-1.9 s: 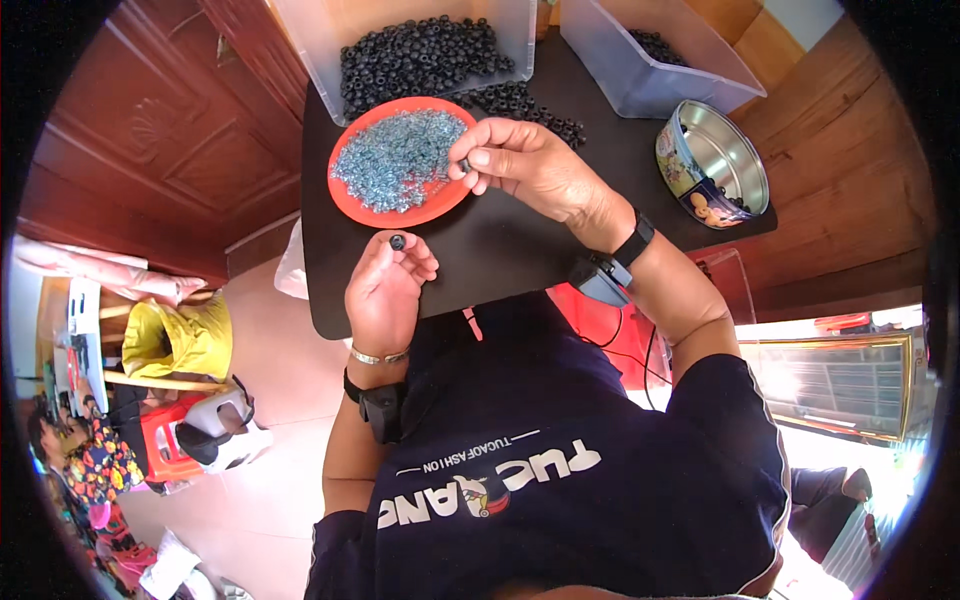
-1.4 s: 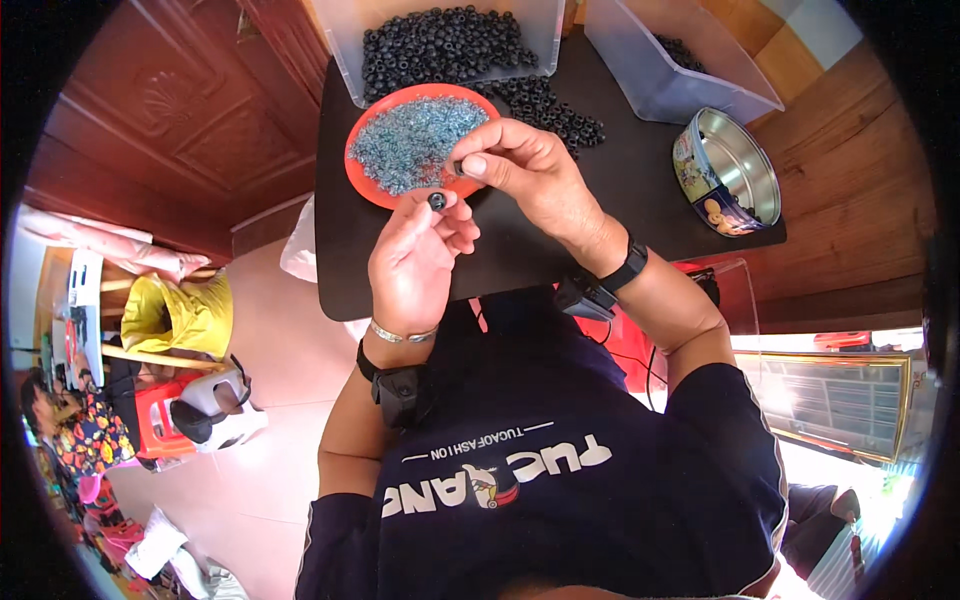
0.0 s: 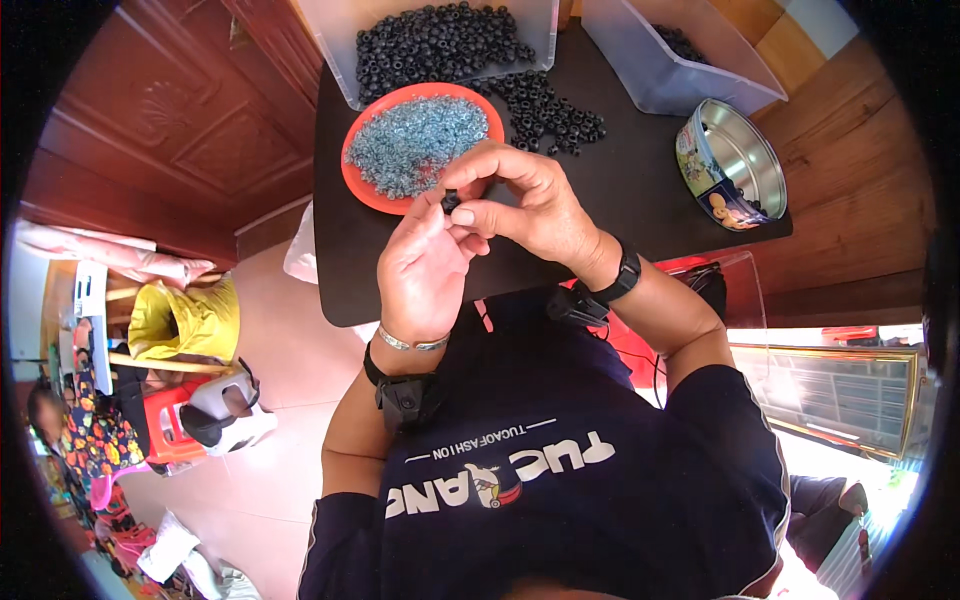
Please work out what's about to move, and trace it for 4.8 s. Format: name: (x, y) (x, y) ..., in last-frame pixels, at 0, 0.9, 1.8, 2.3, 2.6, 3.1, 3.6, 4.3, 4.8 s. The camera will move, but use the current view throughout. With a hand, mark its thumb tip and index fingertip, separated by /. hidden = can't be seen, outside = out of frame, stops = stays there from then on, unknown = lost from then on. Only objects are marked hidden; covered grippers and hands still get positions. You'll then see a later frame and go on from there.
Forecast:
black plastic cap: hidden hidden hidden hidden hidden hidden (516, 136) (447, 209) (445, 215)
left hand: (426, 206)/(450, 184) (436, 189)/(466, 163) (439, 199)/(468, 169) (427, 205)/(461, 188) (410, 212)/(441, 202) (406, 234)/(431, 233) (411, 230)/(441, 228) (428, 214)/(451, 203) (429, 216)/(454, 206)
right hand: (460, 221)/(449, 186) (472, 207)/(456, 170) (475, 216)/(463, 192) (567, 77)/(578, 56) (628, 6)/outside (539, 145)/(529, 131) (528, 145)/(522, 129) (460, 221)/(455, 197) (455, 230)/(447, 205)

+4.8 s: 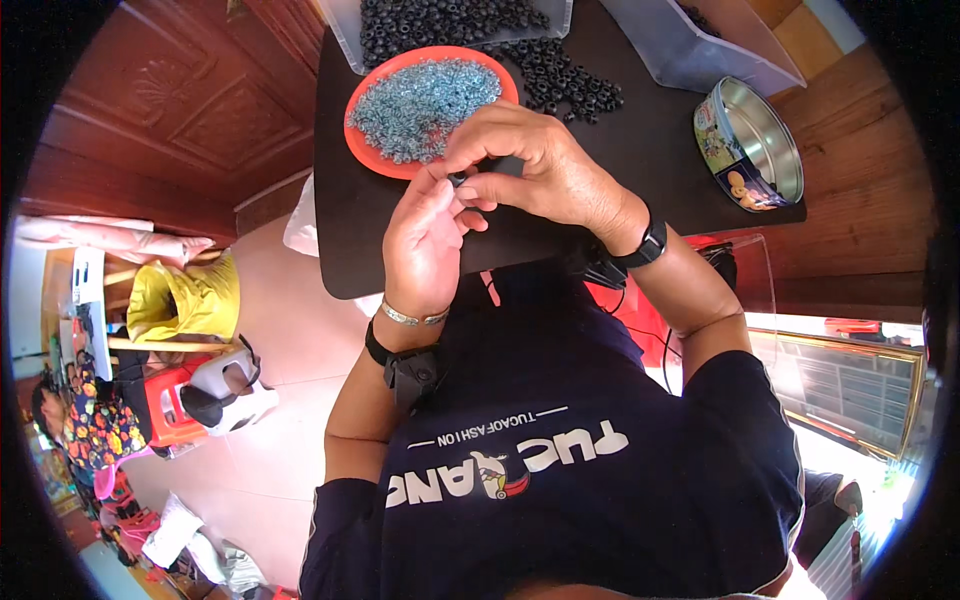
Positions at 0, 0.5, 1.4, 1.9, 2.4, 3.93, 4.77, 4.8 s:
black plastic cap: (456, 178) (409, 194) (407, 201) (420, 136) (433, 149) (422, 191) (429, 185) (430, 185)
small clear blue bead: hidden hidden hidden (432, 115) (433, 145) (422, 191) (429, 185) (430, 185)
left hand: (439, 179)/(465, 170) (393, 201)/(420, 193) (390, 206)/(414, 199) (397, 143)/(428, 135) (410, 151)/(440, 143) (407, 196)/(429, 187) (408, 188)/(440, 187) (408, 189)/(440, 186)
right hand: (467, 194)/(458, 168) (469, 131)/(466, 118) (458, 108)/(453, 105) (442, 103)/(427, 109) (444, 140)/(437, 143) (567, 115)/(556, 107) (496, 95)/(466, 97) (494, 96)/(464, 97)

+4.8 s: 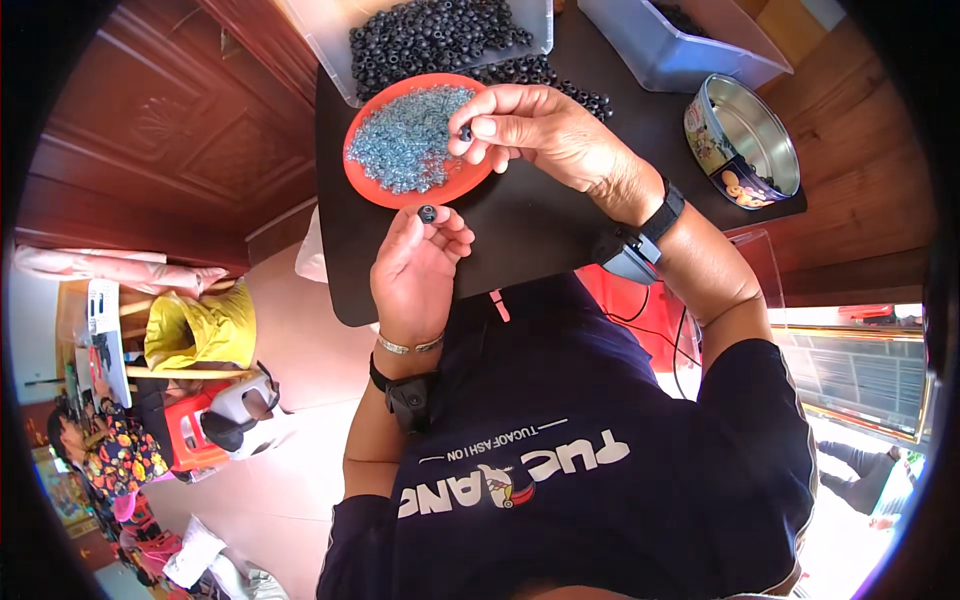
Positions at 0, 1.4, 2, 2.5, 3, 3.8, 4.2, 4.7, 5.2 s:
black plastic cap: (427, 214) (436, 201) (447, 200) (447, 202) (455, 203) (457, 209) stops
black plastic ring: (465, 133) (453, 174) (448, 190) (448, 197) (457, 200) (458, 206) (462, 210) stops
left hand: (407, 219)/(437, 215) (412, 205)/(449, 202) (423, 201)/(456, 192) (423, 203)/(450, 188) (434, 207)/(459, 186) unknown
right hand: (479, 126)/(451, 128) (460, 172)/(444, 167) (462, 192)/(441, 180) (465, 218)/(441, 185) (469, 205)/(454, 186) (466, 225)/(457, 193) (468, 228)/(460, 196) (471, 223)/(465, 196) (474, 231)/(463, 191)

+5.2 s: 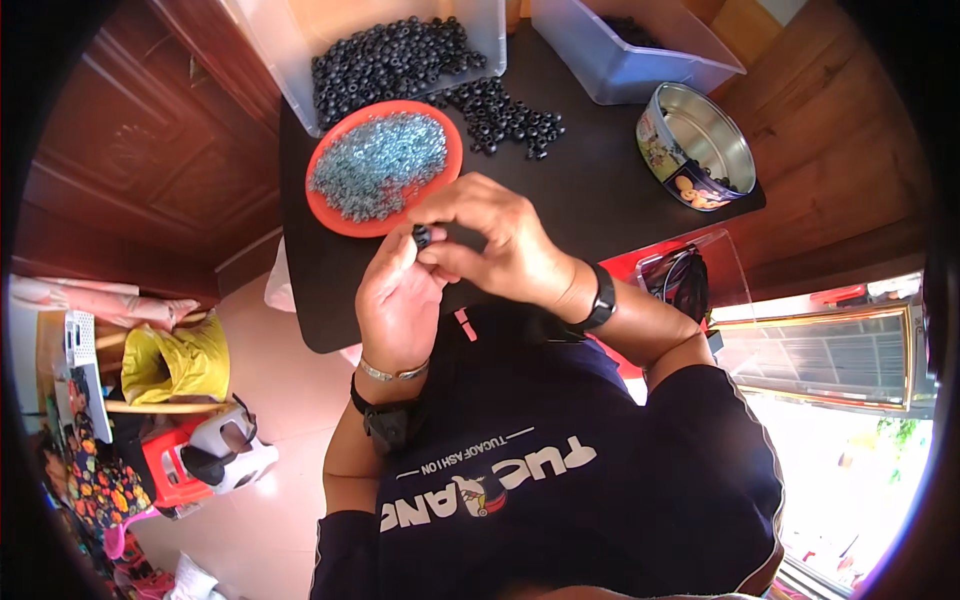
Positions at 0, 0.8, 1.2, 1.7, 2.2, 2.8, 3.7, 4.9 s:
black plastic cap: (422, 235) (560, 10) hidden hidden hidden hidden hidden hidden
black plastic ring: (425, 234) (561, 8) hidden hidden hidden hidden hidden hidden
black plastic cap: hidden hidden hidden hidden (430, 205) (416, 222) (417, 247) (367, 240)
left hand: (396, 237)/(427, 217) (394, 240)/(421, 239) unknown
right hand: (433, 253)/(420, 215) (556, 34)/(566, 15) (534, 93)/(534, 83) (521, 134)/(526, 121) (443, 207)/(421, 198) (428, 228)/(413, 208) (437, 245)/(430, 237) (514, 128)/(517, 123)

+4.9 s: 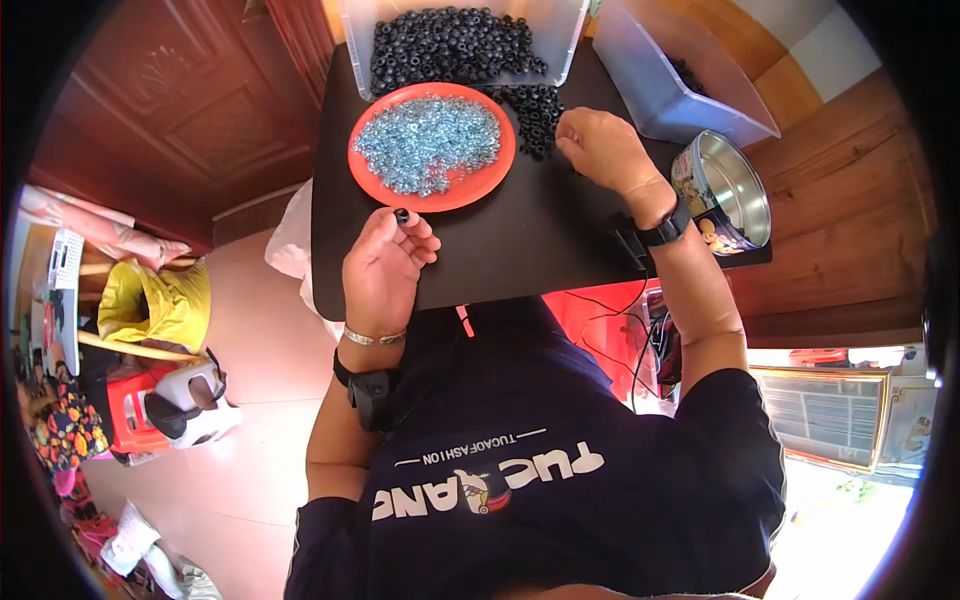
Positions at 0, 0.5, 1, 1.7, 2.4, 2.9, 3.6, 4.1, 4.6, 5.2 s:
black plastic cap: (402, 216) (404, 221) (415, 200) (432, 196) (415, 218) (408, 218) (435, 203) (430, 209) (436, 210) (444, 216)
black plastic ring: hidden hidden hidden hidden hidden hidden (449, 184) (449, 204) (459, 194) (446, 209)
small clear blue bead: hidden hidden (443, 149) (429, 183) (415, 218) (408, 218) (435, 203) (430, 209) (436, 210) hidden
left hand: (387, 218)/(406, 221) (388, 224)/(407, 226) (396, 203)/(422, 206) (416, 194)/(443, 193) (398, 222)/(424, 220) (390, 221)/(416, 223) (410, 204)/(442, 204) (407, 210)/(435, 212) (412, 212)/(442, 208) (422, 212)/(449, 210)
right hand: (562, 139)/(565, 135) (467, 175)/(465, 173) (452, 151)/(444, 151) (445, 203)/(436, 186) (522, 168)/(519, 150) (561, 161)/(559, 153) (463, 174)/(445, 177) (459, 214)/(442, 197) (465, 207)/(454, 192) (462, 217)/(446, 198)

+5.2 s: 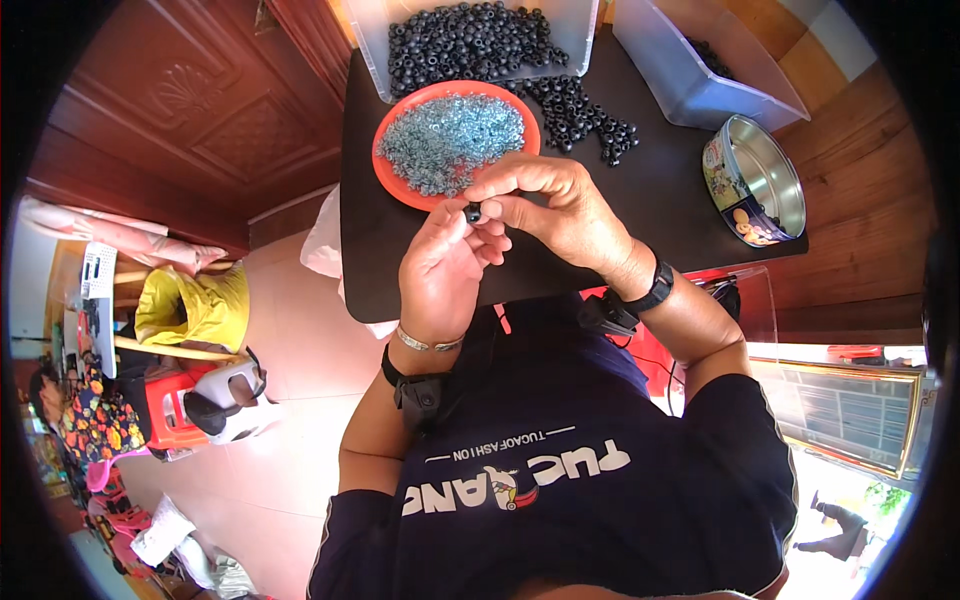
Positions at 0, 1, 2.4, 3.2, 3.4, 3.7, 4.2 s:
left hand: (448, 213)/(476, 210) (450, 217)/(480, 207) (452, 214)/(487, 208) (433, 225)/(462, 228) (433, 227)/(461, 228) (433, 224)/(462, 228) (453, 203)/(486, 198)
right hand: (488, 217)/(470, 199) (491, 221)/(475, 203) (496, 226)/(494, 202) (609, 121)/(612, 115) (604, 135)/(615, 130) (596, 135)/(605, 128) (513, 196)/(501, 166)

